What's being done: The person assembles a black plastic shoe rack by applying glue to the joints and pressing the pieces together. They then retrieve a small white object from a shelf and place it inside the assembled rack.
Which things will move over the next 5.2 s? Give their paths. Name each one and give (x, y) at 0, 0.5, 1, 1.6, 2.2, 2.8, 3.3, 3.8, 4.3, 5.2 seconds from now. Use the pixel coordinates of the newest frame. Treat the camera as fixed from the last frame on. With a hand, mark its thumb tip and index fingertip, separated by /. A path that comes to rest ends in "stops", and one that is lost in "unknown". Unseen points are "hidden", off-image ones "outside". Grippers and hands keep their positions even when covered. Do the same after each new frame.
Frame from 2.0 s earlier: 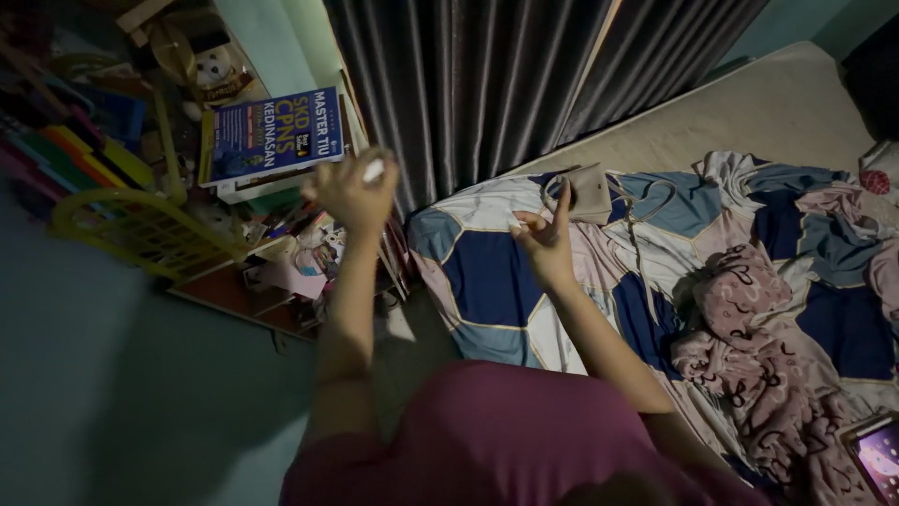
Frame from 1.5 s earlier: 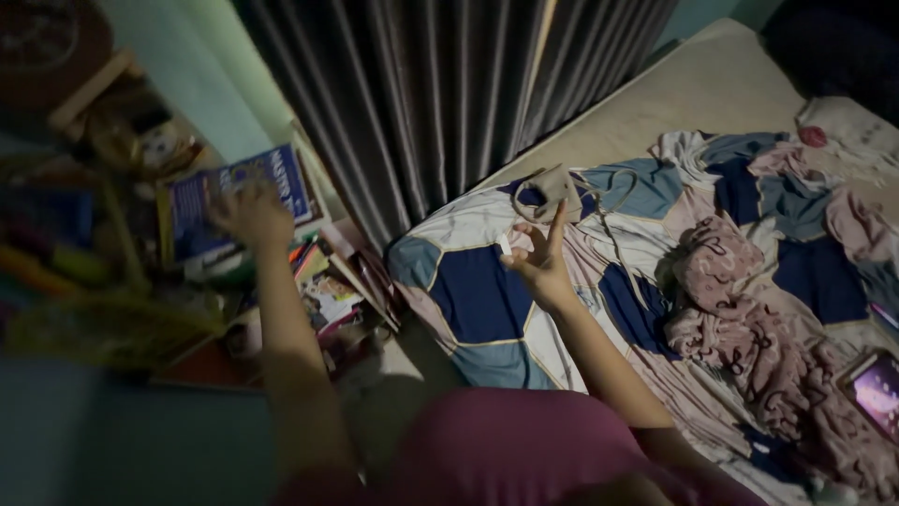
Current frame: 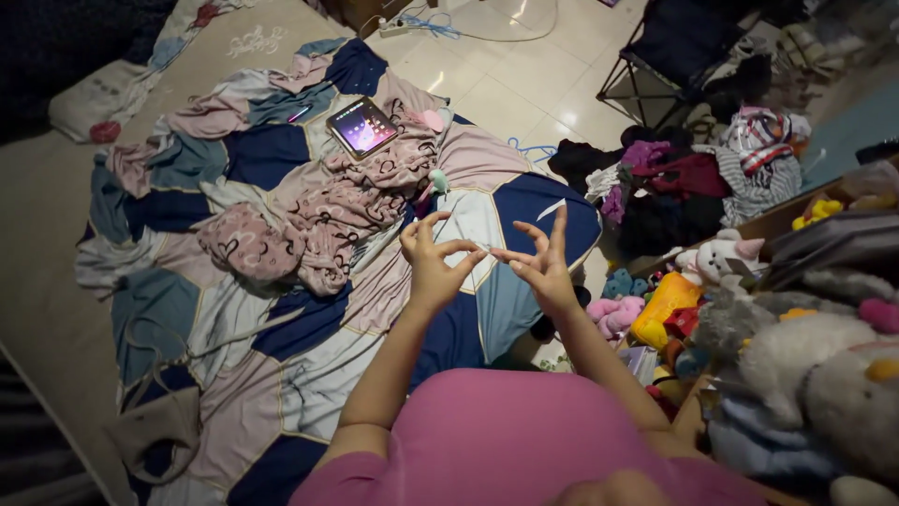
white tape strip: (487, 252) (516, 225) (592, 73) (685, 10) outside outside outside outside outside hidden
white tape strip: (551, 209) (569, 190) (642, 77) outside outside hidden hidden hidden hidden hidden
left hand: (483, 258)/(474, 252) (499, 227)/(493, 218) (578, 77)/(577, 74) (655, 18)/(662, 19) outside outside outside outside outside outside
right hand: (512, 264)/(564, 205) (517, 232)/(577, 185) (658, 79)/(657, 67) (708, 6)/outside outside outside outside outside outside outside

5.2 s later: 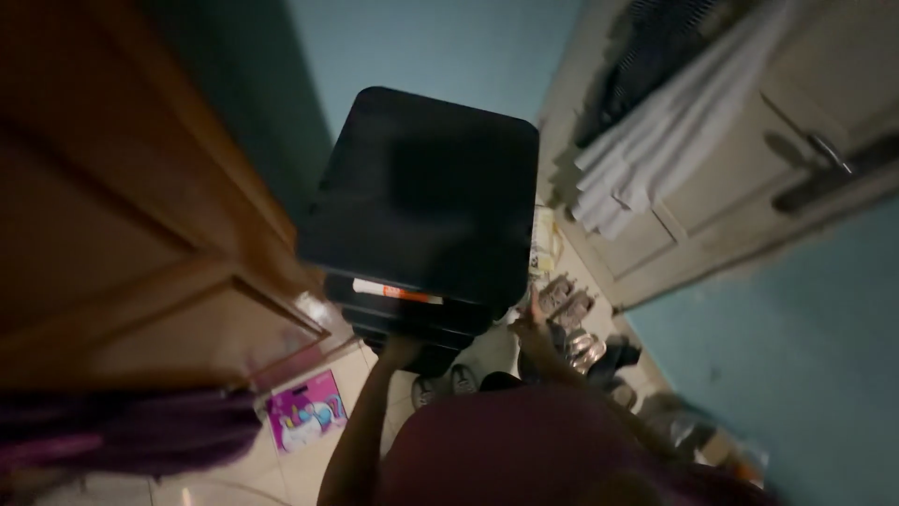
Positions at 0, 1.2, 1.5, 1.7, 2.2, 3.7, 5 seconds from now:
black plastic shoe rack: (421, 225) (418, 302) (427, 319) (433, 317) (443, 317) (470, 349) (466, 370)
left hand: (429, 329)/(425, 311) (375, 334)/(348, 327) (373, 332)/(353, 318) (378, 333)/(358, 320) (408, 342)/(380, 344) (470, 277)/(461, 265) (477, 280)/(467, 278)
right hand: (508, 321)/(531, 282) (457, 370)/(494, 342) (455, 349)/(485, 328) (459, 345)/(488, 325) (475, 308)/(497, 284) (499, 281)/(535, 263) (497, 285)/(528, 262)

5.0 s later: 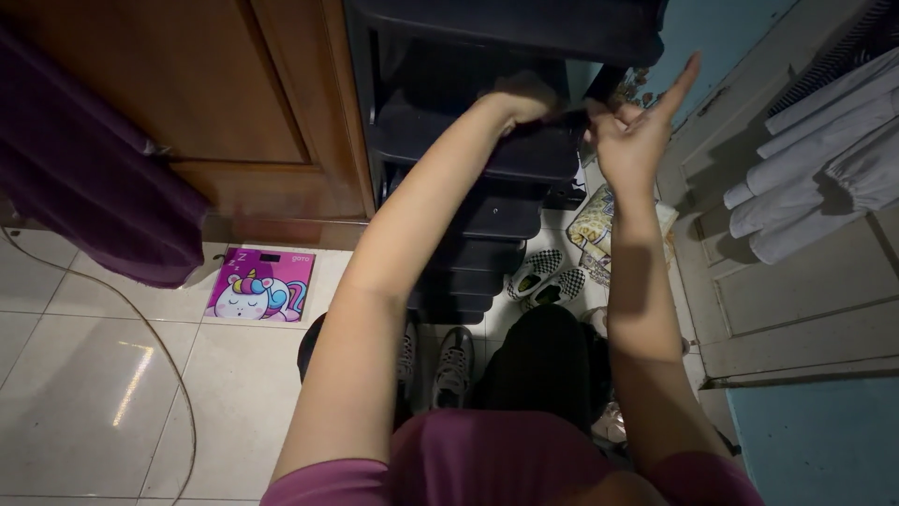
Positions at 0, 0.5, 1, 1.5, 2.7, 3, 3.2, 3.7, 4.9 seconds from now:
left hand: (564, 111)/(547, 115) (586, 109)/(555, 102) (587, 112)/(549, 108) (577, 110)/(542, 108) (553, 135)/(560, 112) (550, 137)/(559, 117) (554, 144)/(565, 134) (547, 146)/(572, 133) (531, 132)/(557, 105)
right hand: (602, 114)/(700, 67) (600, 112)/(698, 69) (599, 113)/(697, 71) (598, 113)/(697, 73) (594, 120)/(688, 74) (596, 125)/(687, 77) (600, 127)/(683, 78) (608, 106)/(685, 76) (607, 124)/(682, 84)

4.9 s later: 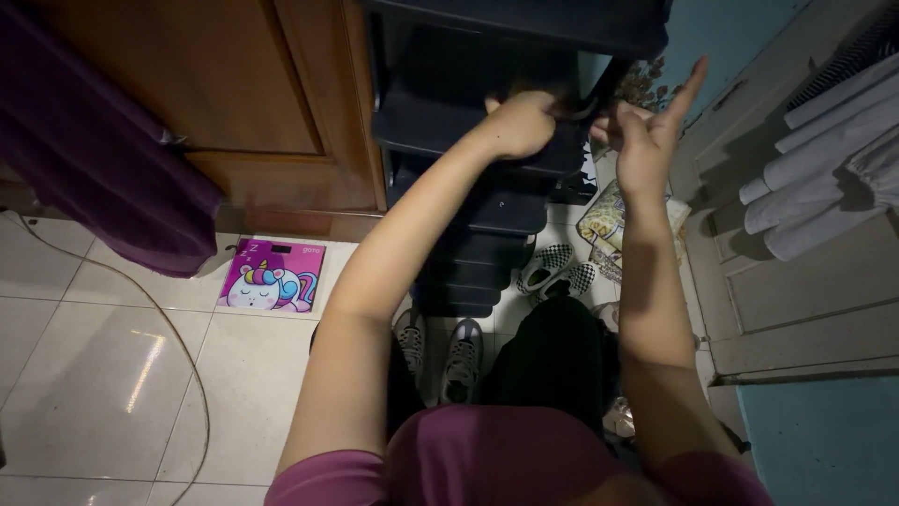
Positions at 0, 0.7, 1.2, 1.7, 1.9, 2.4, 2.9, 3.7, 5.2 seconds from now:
white tape strip: (580, 112) (606, 108) (606, 108) hidden hidden hidden hidden hidden hidden
white tape strip: hidden hidden (662, 114) (596, 113) (591, 107) (593, 106) (599, 103) (600, 111) (599, 124)
left hand: (550, 121)/(577, 94) (578, 151)/(583, 94) (584, 141)/(597, 100) (604, 98)/(599, 86) (604, 87)/(599, 79) (602, 90)/(601, 81) (618, 89)/(611, 82) (614, 104)/(600, 99) (568, 114)/(597, 94)
right hand: (628, 113)/(708, 72) (636, 118)/(714, 74) (674, 144)/(682, 102) (631, 149)/(626, 98) (642, 147)/(672, 94) (624, 150)/(643, 113) (620, 147)/(640, 111) (618, 147)/(639, 114) (615, 150)/(621, 115)

